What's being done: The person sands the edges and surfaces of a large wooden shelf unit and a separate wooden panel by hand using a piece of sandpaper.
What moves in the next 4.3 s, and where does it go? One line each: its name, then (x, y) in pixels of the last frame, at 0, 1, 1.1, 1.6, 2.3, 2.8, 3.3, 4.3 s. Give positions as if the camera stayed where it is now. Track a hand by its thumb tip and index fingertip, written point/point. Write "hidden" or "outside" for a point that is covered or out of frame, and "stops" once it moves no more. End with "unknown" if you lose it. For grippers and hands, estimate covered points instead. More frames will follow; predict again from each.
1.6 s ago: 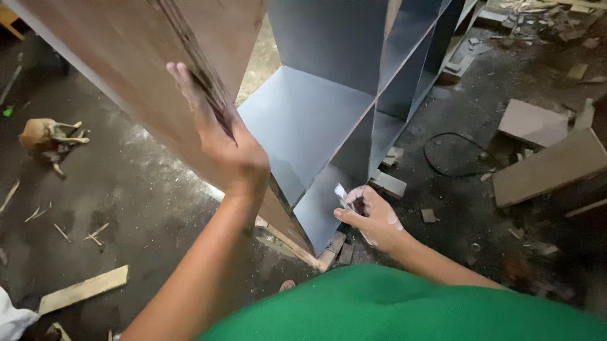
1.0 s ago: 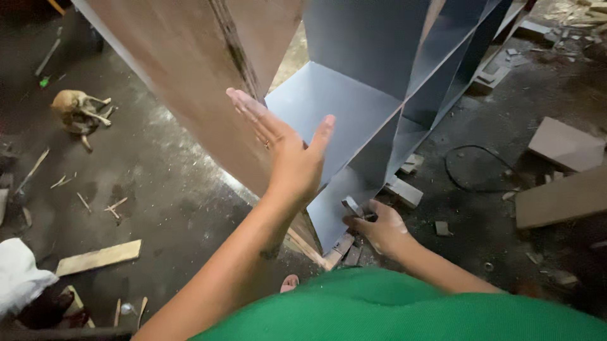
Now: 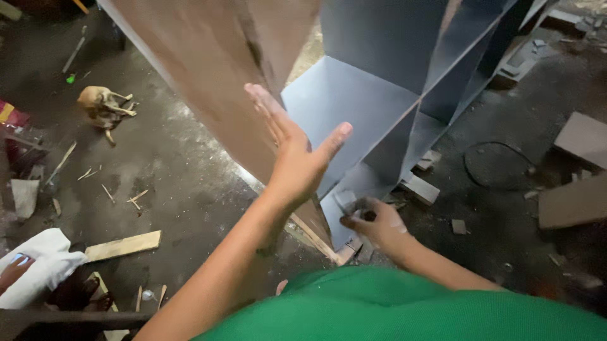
folded gray sandpaper: (347, 203) (258, 247) (247, 251) (188, 234) (194, 194) (142, 194) (82, 157) (85, 86)
left hand: (347, 128)/(251, 88) (224, 229)/(238, 220) (217, 231)/(232, 222) (178, 211)/(193, 203) (183, 178)/(188, 169) (122, 168)/(143, 172) (63, 143)/(84, 148) (85, 81)/(93, 79)
right hand: (341, 222)/(351, 210) (252, 263)/(259, 252) (240, 268)/(248, 256) (190, 251)/(195, 241) (187, 202)/(192, 198) (122, 185)/(130, 186) (75, 148)/(83, 149) (75, 87)/(89, 83)

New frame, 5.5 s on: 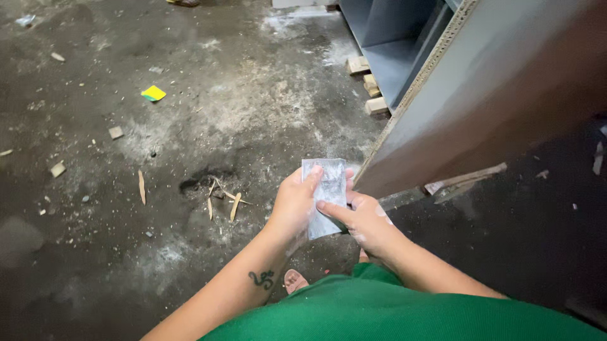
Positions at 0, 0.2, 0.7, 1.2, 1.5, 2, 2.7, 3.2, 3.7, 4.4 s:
folded gray sandpaper: (324, 197) (327, 181) (357, 132) (354, 121) (328, 108) (345, 90) (343, 56) (347, 57) stops
left hand: (319, 167)/(338, 168) (324, 153)/(339, 154) (354, 107)/(363, 114) (366, 43)/(376, 55) (369, 60)/(378, 71) (347, 67)/(370, 71) (353, 49)/(359, 56) (356, 51)/(361, 58) stops
right hand: (322, 205)/(318, 205) (329, 183)/(321, 183) (362, 134)/(356, 129) (350, 128)/(352, 118) (328, 114)/(333, 110) (340, 101)/(347, 102) outside outside outside outside

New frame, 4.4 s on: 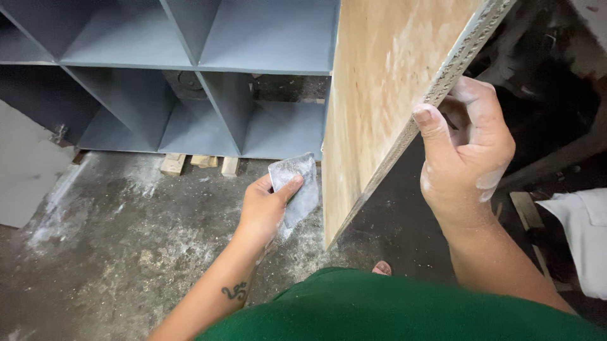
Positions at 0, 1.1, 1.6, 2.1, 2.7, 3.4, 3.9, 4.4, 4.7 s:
left hand: (301, 178)/(304, 177) (306, 181)/(310, 182) (306, 182)/(310, 181) (307, 180)/(311, 179) (302, 181)/(308, 181) (303, 182)/(308, 181) (303, 183)/(308, 182) (290, 177)/(296, 172) (285, 175)/(300, 168)
right hand: (417, 105)/(436, 84) (410, 111)/(430, 90) (411, 114)/(429, 87) (410, 115)/(429, 87) (411, 112)/(433, 85) stops

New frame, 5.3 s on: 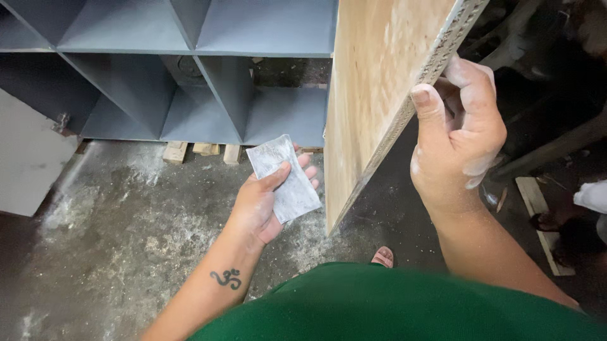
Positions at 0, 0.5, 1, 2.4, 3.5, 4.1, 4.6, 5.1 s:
folded gray sandpaper: (285, 179) (281, 178) (286, 179) (289, 186) (290, 186) (317, 115) (366, 52) (373, 52)
left hand: (286, 164)/(296, 149) (287, 162)/(296, 151) (293, 162)/(305, 159) (298, 172)/(310, 164) (299, 171)/(311, 164) (349, 120)/(347, 110) (404, 73)/(390, 49) (397, 70)/(386, 43)
right hand: (417, 88)/(435, 61) (418, 88)/(434, 69) (416, 87)/(432, 67) (393, 125)/(421, 87) (374, 137)/(408, 95) (375, 145)/(398, 121) (375, 143)/(392, 122) (376, 144)/(393, 123)

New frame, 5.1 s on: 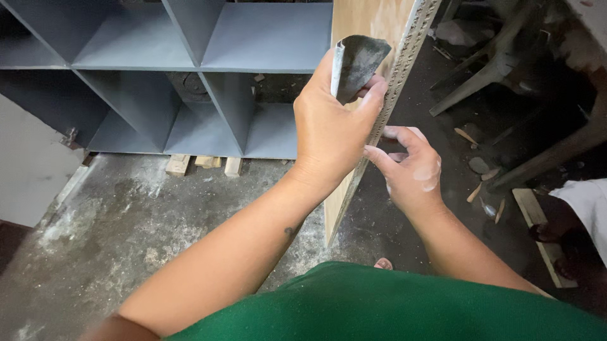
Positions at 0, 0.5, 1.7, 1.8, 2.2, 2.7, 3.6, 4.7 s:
folded gray sandpaper: (358, 66) (359, 65) (259, 157) (256, 162) (281, 168) (300, 158) (294, 163) (286, 163)
left hand: (379, 82)/(369, 59) (375, 79)/(364, 64) (278, 159)/(280, 153) (273, 164)/(276, 158) (294, 174)/(299, 170) (310, 166)/(315, 161) (307, 169)/(312, 166) (297, 168)/(302, 166)
right hand: (366, 151)/(382, 133) (366, 152)/(378, 136) (420, 116)/(394, 114) (405, 118)/(382, 122) (382, 126)/(373, 114) (387, 186)/(398, 160) (371, 174)/(371, 144) (455, 153)/(446, 133)

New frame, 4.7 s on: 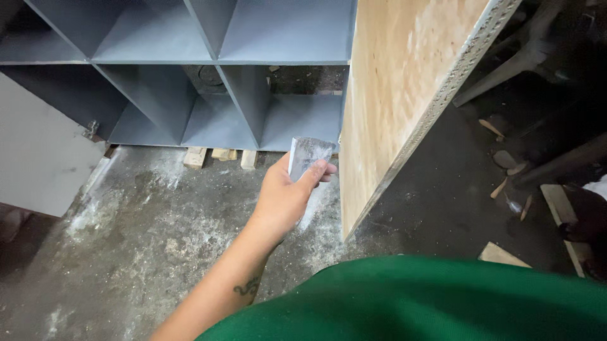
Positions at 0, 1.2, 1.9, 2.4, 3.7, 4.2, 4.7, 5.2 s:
folded gray sandpaper: (311, 159) (317, 156) (309, 182) (305, 179) (289, 179) (300, 184) (307, 180) (318, 178)
left hand: (323, 165)/(327, 162) (329, 161)/(334, 158) (301, 173)/(318, 169) (294, 187)/(283, 172) (300, 188)/(283, 174) (309, 197)/(304, 191) (318, 208)/(311, 205) (321, 208)/(317, 194)
right hand: (497, 151)/(486, 129) (487, 192)/(469, 164) (317, 203)/(310, 189) (322, 185)/(318, 179) (310, 204)/(301, 178) (315, 200)/(306, 176) (313, 201)/(318, 175) (316, 195)/(324, 156)

